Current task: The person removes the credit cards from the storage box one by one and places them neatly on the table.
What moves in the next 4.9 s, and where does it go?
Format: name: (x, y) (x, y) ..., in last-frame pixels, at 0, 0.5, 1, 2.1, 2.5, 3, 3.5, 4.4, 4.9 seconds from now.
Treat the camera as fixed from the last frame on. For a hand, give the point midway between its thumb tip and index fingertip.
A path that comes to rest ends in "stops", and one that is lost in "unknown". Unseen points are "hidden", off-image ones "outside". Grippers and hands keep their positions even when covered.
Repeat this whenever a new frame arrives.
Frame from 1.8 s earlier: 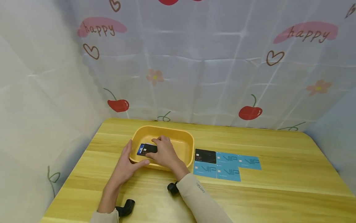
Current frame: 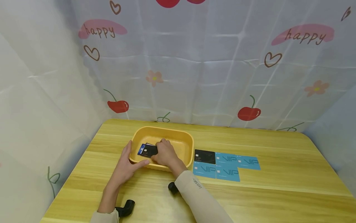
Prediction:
right hand: (156, 152) (155, 151) (156, 152) (155, 149) (155, 148) (155, 149) (154, 148) (153, 146) (151, 146)

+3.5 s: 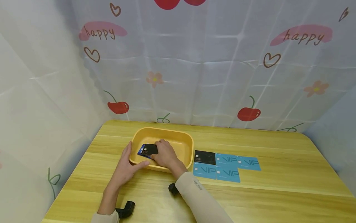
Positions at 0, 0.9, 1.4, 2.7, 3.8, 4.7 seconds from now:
black VIP card: (152, 151) (151, 148) (150, 148) (160, 159) (166, 160) (192, 166)
right hand: (154, 149) (152, 147) (151, 147) (161, 157) (168, 159) (193, 163)

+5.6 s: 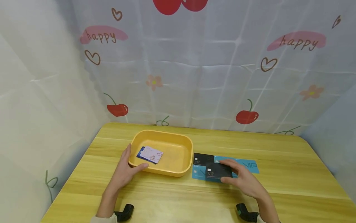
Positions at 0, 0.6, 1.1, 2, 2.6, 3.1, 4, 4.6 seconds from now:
black VIP card: (219, 172) (239, 173) (250, 177) (254, 181) (252, 179) stops
right hand: (220, 169) (241, 171) (251, 176) (253, 180) (252, 180) (251, 180) (253, 176) (253, 174)

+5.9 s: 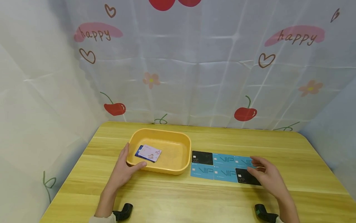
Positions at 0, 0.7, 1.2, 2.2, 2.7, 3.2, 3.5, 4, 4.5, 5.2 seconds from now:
right hand: (249, 162) (232, 159) (220, 156) (194, 153) (180, 152) (164, 151) (158, 149) (153, 146) (150, 148) (148, 152)

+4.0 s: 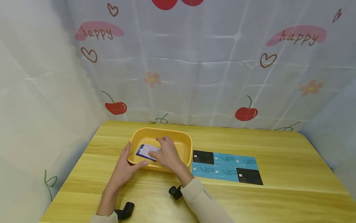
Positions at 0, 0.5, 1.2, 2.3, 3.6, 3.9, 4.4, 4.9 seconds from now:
pale pink patterned card: (151, 152) (150, 152) (151, 151) (150, 150) (151, 147) (155, 152) (164, 161) (174, 165)
right hand: (154, 145) (151, 148) (149, 151) (152, 153) (154, 148) (157, 153) (166, 162) (174, 167)

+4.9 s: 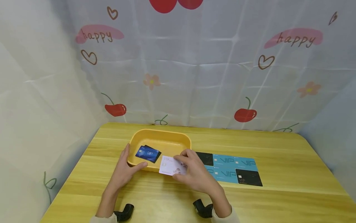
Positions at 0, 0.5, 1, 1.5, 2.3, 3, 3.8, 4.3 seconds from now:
pale pink patterned card: (173, 167) (186, 171) (195, 176) (200, 181) (199, 187) (200, 187) stops
right hand: (173, 168) (187, 173) (195, 177) (199, 182) (199, 188) (201, 188) stops

